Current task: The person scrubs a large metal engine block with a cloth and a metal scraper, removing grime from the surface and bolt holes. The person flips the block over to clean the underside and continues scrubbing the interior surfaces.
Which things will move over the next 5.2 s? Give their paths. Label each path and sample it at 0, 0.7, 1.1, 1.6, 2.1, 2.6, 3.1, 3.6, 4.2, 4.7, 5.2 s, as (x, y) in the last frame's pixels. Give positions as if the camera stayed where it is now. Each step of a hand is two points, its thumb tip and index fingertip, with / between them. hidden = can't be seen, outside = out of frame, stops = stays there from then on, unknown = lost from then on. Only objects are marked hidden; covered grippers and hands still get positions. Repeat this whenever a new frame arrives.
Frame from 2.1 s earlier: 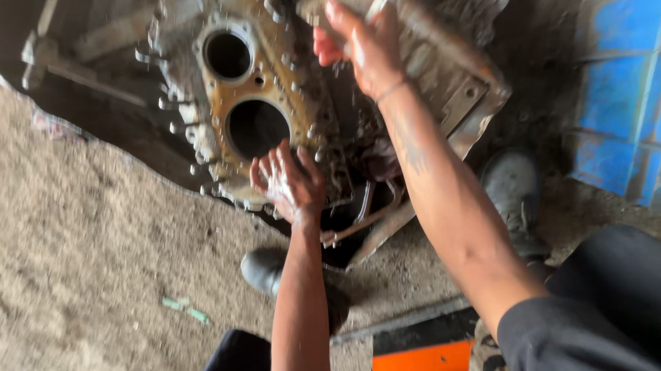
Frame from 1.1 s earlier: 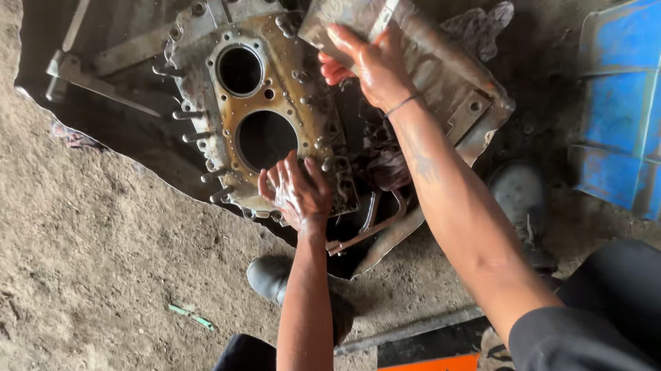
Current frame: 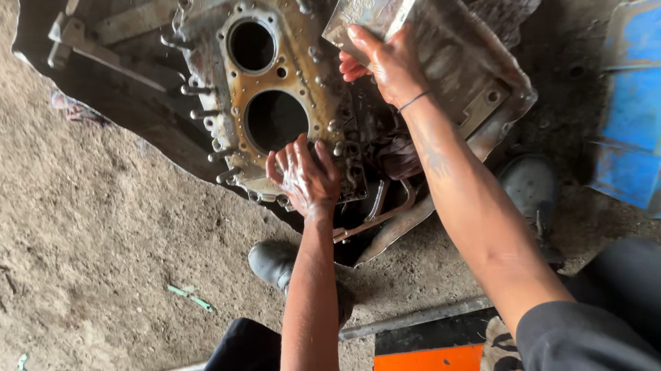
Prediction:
flat metal scraper plate: (370, 19) (365, 11) (365, 22) (356, 16) (373, 4) (361, 12) (360, 19) (356, 14) (349, 19) (337, 26) (342, 21)
right hand: (351, 30)/(349, 32) (355, 15)/(348, 22) (349, 31)/(349, 34) (343, 32)/(345, 37) (361, 25)/(362, 18) (350, 35)/(354, 39) (350, 34)/(349, 29) (347, 33)/(348, 18) (345, 42)/(344, 49) (336, 47)/(338, 58) (342, 32)/(342, 39)

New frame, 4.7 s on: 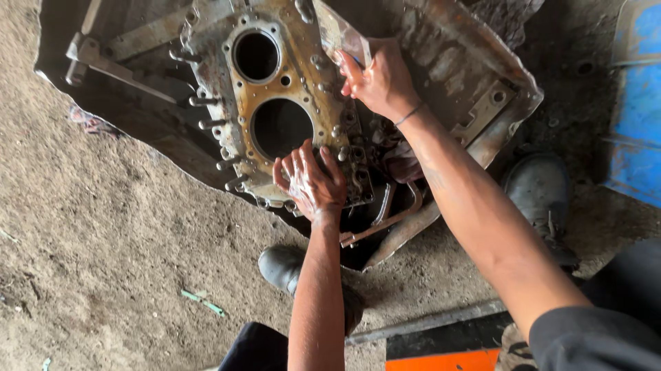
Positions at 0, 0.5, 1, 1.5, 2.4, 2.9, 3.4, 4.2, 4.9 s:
flat metal scraper plate: (343, 36) (348, 31) (319, 43) (333, 40) (330, 46) (331, 34) (323, 40) (435, 76) (435, 76)
wet dark purple cloth: (402, 164) (402, 164) (402, 164) (402, 164) (402, 164) (402, 164) (402, 164) (402, 164) (381, 124)
right hand: (341, 56)/(344, 67) (348, 41)/(347, 48) (330, 58)/(328, 55) (332, 60)/(334, 68) (331, 53)/(335, 58) (337, 49)/(334, 47) (328, 48)/(329, 55) (407, 158)/(419, 130) (375, 108)/(370, 100)

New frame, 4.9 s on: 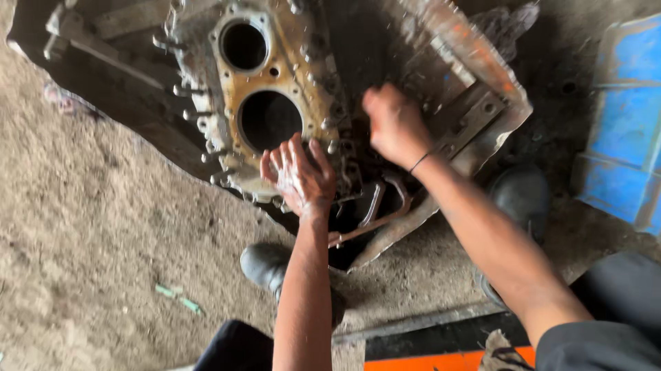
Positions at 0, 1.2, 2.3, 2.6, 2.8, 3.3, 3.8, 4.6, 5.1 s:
wet dark purple cloth: (380, 115) (313, 47) (316, 36) (328, 21) (316, 42) (346, 71) (342, 31) (371, 28) (356, 25)
right hand: (371, 104)/(366, 94) (322, 57)/(316, 43) (333, 51)/(322, 33) (337, 40)/(339, 39) (327, 43)/(325, 41) (347, 68)/(348, 68) (342, 54)/(345, 54) (370, 32)/(368, 40) (354, 39)/(346, 45)

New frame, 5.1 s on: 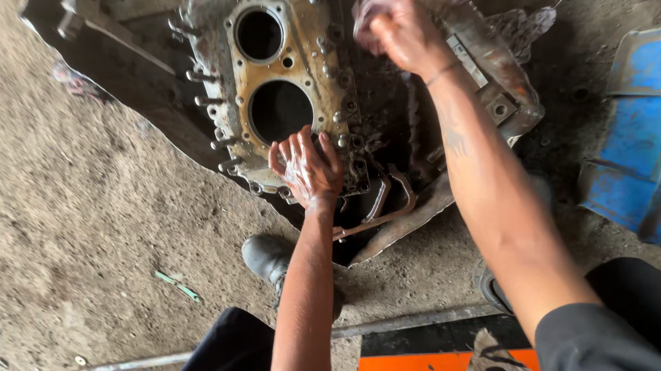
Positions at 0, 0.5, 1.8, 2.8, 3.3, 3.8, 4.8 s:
large metal engine block housing: (274, 80) (274, 83) (271, 84) (272, 71) (277, 62) (279, 65) (271, 60)
wet dark purple cloth: (370, 25) (365, 86) (394, 124) outside outside (418, 89) (429, 66)
left hand: (321, 135)/(309, 129) (324, 134)/(310, 129) (321, 130)/(309, 125) (329, 111)/(322, 109) (336, 107)/(330, 101) (334, 108)/(326, 102) (329, 106)/(324, 104)
right hand: (363, 38)/(354, 43) (368, 88)/(368, 86) (394, 131)/(387, 124) outside outside (422, 120)/(410, 77) (427, 37)/(411, 58)

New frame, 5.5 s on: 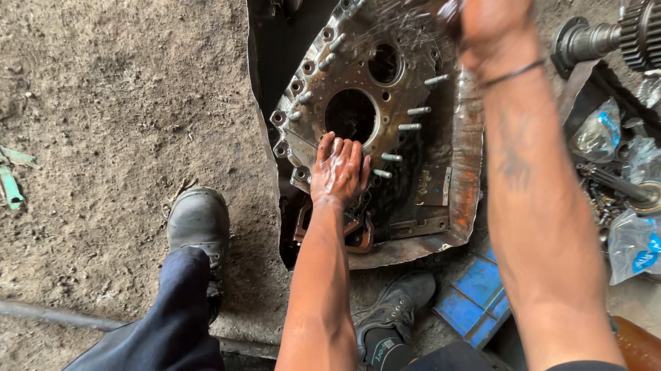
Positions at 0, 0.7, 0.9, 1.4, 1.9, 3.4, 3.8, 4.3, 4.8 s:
large metal engine block housing: (358, 98) (357, 95) (355, 96) (354, 96) (348, 94) (363, 89) (361, 75) (388, 71) (436, 66)
wet dark purple cloth: (452, 15) (395, 190) (393, 181) (403, 169) (408, 197) (389, 198) (355, 203) (382, 191) (440, 188)
left hand: (366, 158)/(353, 151) (366, 157)/(353, 144) (364, 157)/(352, 146) (363, 157)/(351, 149) (360, 156)/(348, 148) (356, 195)/(359, 145) (357, 191)/(370, 108) (391, 174)/(386, 90) (372, 80)/(367, 82)
right hand: outside (393, 194)/(401, 172) (384, 198)/(391, 179) (391, 174)/(400, 165) (430, 183)/(418, 184) (378, 189)/(378, 195) (371, 177)/(352, 187) (405, 165)/(386, 171) (421, 167)/(444, 179)

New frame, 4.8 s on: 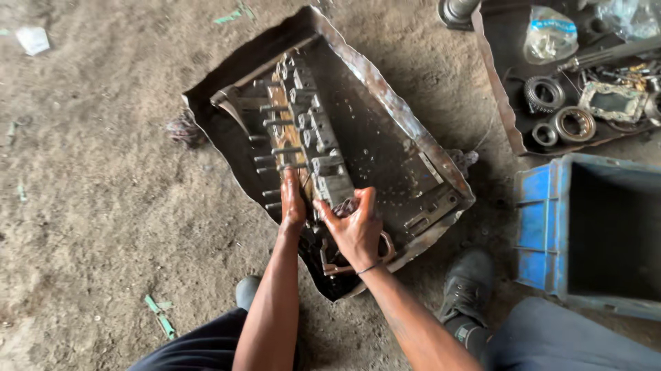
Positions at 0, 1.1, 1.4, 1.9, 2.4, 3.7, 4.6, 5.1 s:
large metal engine block housing: (307, 139) (316, 165) (327, 169) (321, 157) (342, 154) (325, 146) (316, 170) (301, 170)
wet dark purple cloth: (347, 208) (294, 263) (287, 251) (346, 216) (377, 199) (382, 220) (382, 220) (385, 214)
left hand: (288, 170)/(305, 167) (290, 163)/(303, 167) (302, 163)/(291, 173) (286, 158)/(266, 180) (320, 176)/(293, 144) (286, 149)/(279, 119) (273, 165)/(266, 142) (262, 166)/(245, 149)
right hand: (318, 205)/(353, 199) (263, 271)/(285, 247) (266, 259)/(284, 243) (338, 218)/(350, 211) (385, 206)/(386, 194) (340, 195)/(350, 192) (341, 224)/(354, 235) (368, 223)/(378, 203)

